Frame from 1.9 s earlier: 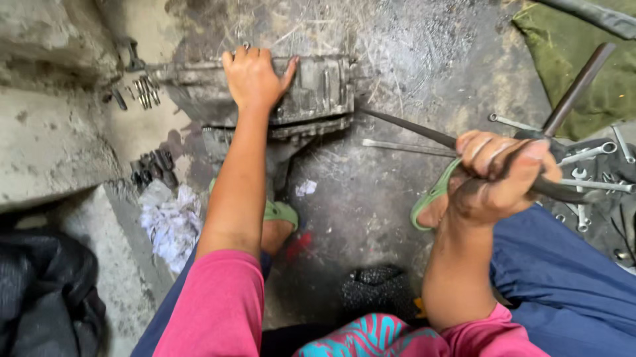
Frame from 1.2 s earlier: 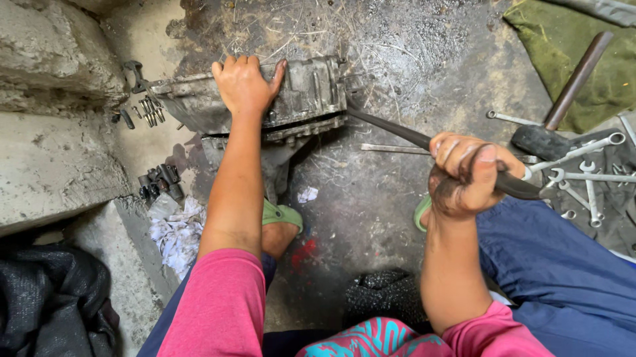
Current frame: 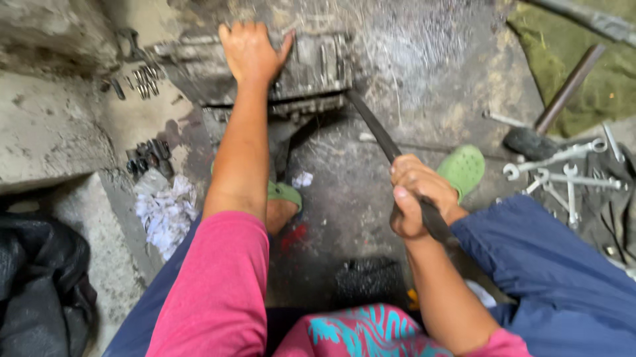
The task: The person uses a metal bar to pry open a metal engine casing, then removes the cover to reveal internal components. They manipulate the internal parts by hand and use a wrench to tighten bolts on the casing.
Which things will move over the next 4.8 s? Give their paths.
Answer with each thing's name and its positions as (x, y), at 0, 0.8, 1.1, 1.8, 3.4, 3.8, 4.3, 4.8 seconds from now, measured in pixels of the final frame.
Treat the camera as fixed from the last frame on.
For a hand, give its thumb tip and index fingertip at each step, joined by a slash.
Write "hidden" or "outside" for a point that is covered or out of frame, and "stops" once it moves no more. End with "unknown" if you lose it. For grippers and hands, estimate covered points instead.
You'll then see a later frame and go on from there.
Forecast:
flat steel pry bar: (395, 159) (392, 134) (378, 178) (431, 78) (413, 133) (360, 193) (356, 213) (354, 216)
left hand: (293, 27)/(261, 31) (297, 26)/(264, 32) (296, 24)/(267, 23) (296, 19)/(264, 26) (246, 41)/(224, 40) (248, 33)/(227, 34) (257, 18)/outside (258, 27)/(225, 7)
right hand: (397, 188)/(404, 200) (393, 150)/(407, 167) (369, 222)/(381, 227) (445, 67)/(453, 81) (499, 192)/(488, 198) (383, 288)/(393, 279) (397, 254)/(398, 263) (387, 261)/(391, 267)

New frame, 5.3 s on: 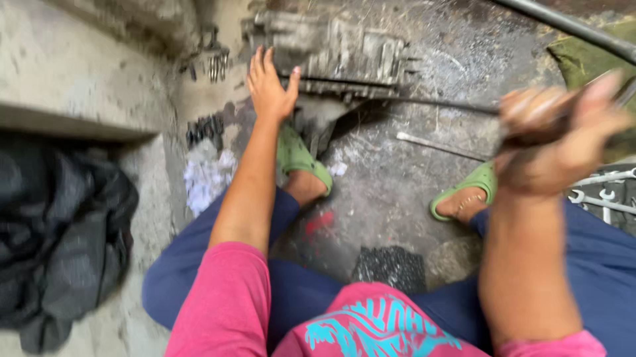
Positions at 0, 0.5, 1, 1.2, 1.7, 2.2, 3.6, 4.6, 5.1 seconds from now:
flat steel pry bar: (487, 109) (496, 100) (470, 118) (466, 112) stops
grey metal engine casing: (328, 74) (326, 74) (334, 88) (332, 86) (324, 84) (321, 81) (375, 136) (365, 141) (354, 136)
small dark metal socket: hidden hidden hidden hidden hidden hidden (450, 188) (377, 171) (387, 165)
left hand: (303, 52)/(269, 27) (265, 110)/(261, 121) (263, 133)/(278, 141) (264, 130)/(282, 132) (274, 134)/(295, 148) (283, 134)/(298, 162) (347, 73)/(335, 69) (328, 111)/(317, 104) (330, 106)/(343, 99)
right hand: (585, 84)/(538, 121) (438, 108)/(448, 101) (430, 137)/(437, 117) (405, 63)/(418, 65) (372, 40)/(385, 38) (368, 39)/(375, 35) (442, 169)/(445, 177) (370, 175)/(376, 165) (380, 173)/(389, 161)

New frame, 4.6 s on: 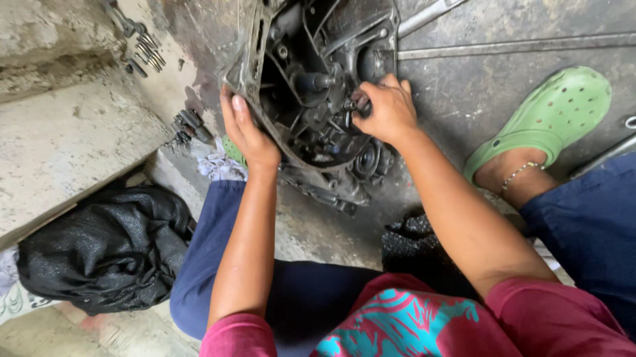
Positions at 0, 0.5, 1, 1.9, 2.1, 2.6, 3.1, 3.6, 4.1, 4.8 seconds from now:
grey metal engine casing: (316, 94) (290, 112) (291, 113) (315, 96) (314, 96) (312, 77) (328, 73) (309, 40) (308, 65) (305, 106)
small dark metal socket: (363, 107) (376, 88) (404, 46) (388, 60) (402, 55) outside (601, 135) outside hidden hidden
left hand: (238, 100)/(232, 81) (235, 93)/(252, 62) (236, 107)/(240, 85) (245, 116)/(231, 98) (244, 121)/(230, 102) (240, 106)/(227, 86) (238, 86)/(222, 65) (244, 82)/(229, 60) (237, 110)/(227, 86) (277, 106)/(222, 80)
right hand: (355, 117)/(358, 99) (371, 104)/(376, 82) (379, 35)/(386, 48) (374, 38)/(372, 42) (389, 33)/(389, 36) outside unknown

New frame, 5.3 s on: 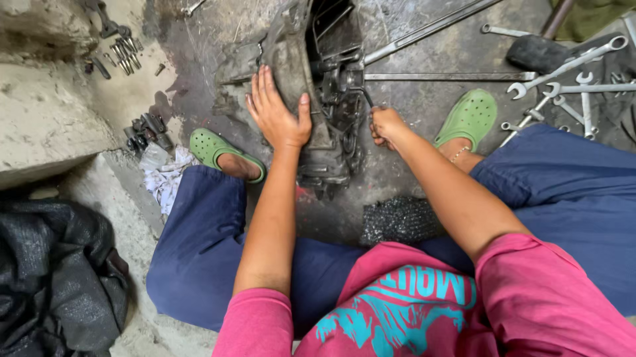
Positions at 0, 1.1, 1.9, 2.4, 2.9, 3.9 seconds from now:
black L-shaped hex wrench: (370, 101) (359, 99) (362, 95) (367, 79) (360, 85) (357, 76)
left hand: (309, 85)/(263, 57) (313, 90)/(269, 64) (316, 94)/(272, 69) (313, 92)/(269, 68) (311, 98)/(267, 73) (305, 105)/(264, 79)
right hand: (371, 100)/(368, 113) (372, 110)/(370, 112) (355, 88)/(351, 94) (356, 80)/(363, 79) (375, 27)/(358, 48) (365, 40)/(354, 56)

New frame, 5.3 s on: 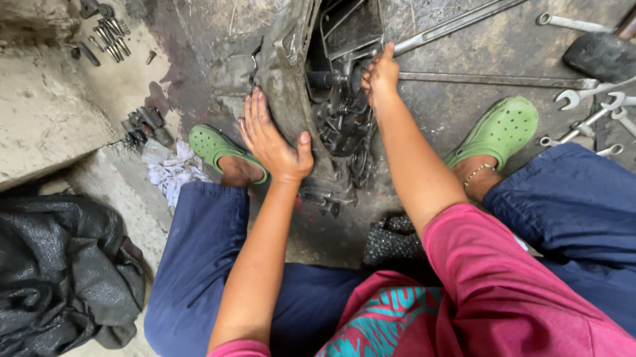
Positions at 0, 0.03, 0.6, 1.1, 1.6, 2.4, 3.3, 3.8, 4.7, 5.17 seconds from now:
grey metal engine casing: (303, 99) (302, 100) (298, 101) (299, 93) (295, 107) (295, 107) (295, 103) (297, 110) (291, 105) (294, 103)
black L-shaped hex wrench: (372, 73) (371, 75) (373, 73) (395, 69) (385, 109) (398, 106) (398, 97) (400, 106) (404, 98) (379, 101)
left hand: (307, 129)/(258, 94) (307, 129)/(258, 94) (307, 129)/(258, 94) (309, 122)/(260, 90) (309, 110)/(259, 80) (312, 118)/(261, 88) (312, 122)/(261, 91) (314, 117)/(262, 88) (310, 110)/(258, 81) (308, 110)/(256, 80)
right hand: (396, 26)/(372, 50) (394, 24)/(370, 49) (398, 25)/(375, 53) (398, 67)/(386, 87) (381, 107)/(402, 120) (374, 102)/(401, 105) (375, 104)/(404, 106) (372, 105)/(400, 109) (381, 84)/(395, 87) (368, 105)/(383, 99)

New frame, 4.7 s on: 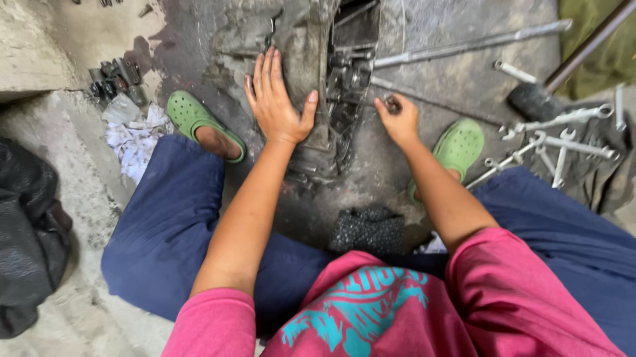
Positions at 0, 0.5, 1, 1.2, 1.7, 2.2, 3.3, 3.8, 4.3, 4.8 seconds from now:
black L-shaped hex wrench: (391, 105) (368, 105) (376, 73) (363, 87) (365, 76) (367, 66) (365, 60) (370, 53) hidden hidden
left hand: (316, 88)/(274, 50) (315, 87)/(273, 47) (315, 89)/(273, 50) (315, 91)/(272, 52) (317, 96)/(274, 57) (317, 100)/(274, 61) (321, 99)/(277, 61) (323, 99)/(279, 61) (347, 109)/(291, 57) (348, 96)/(291, 58)
right hand: (374, 88)/(384, 95) (359, 105)/(371, 104) (380, 61)/(372, 65) (392, 50)/(371, 67) (377, 42)/(361, 59) (374, 48)/(359, 61) (366, 32)/(355, 47) (375, 28)/(363, 43) (366, 1)/(354, 30) outside/(343, 24)

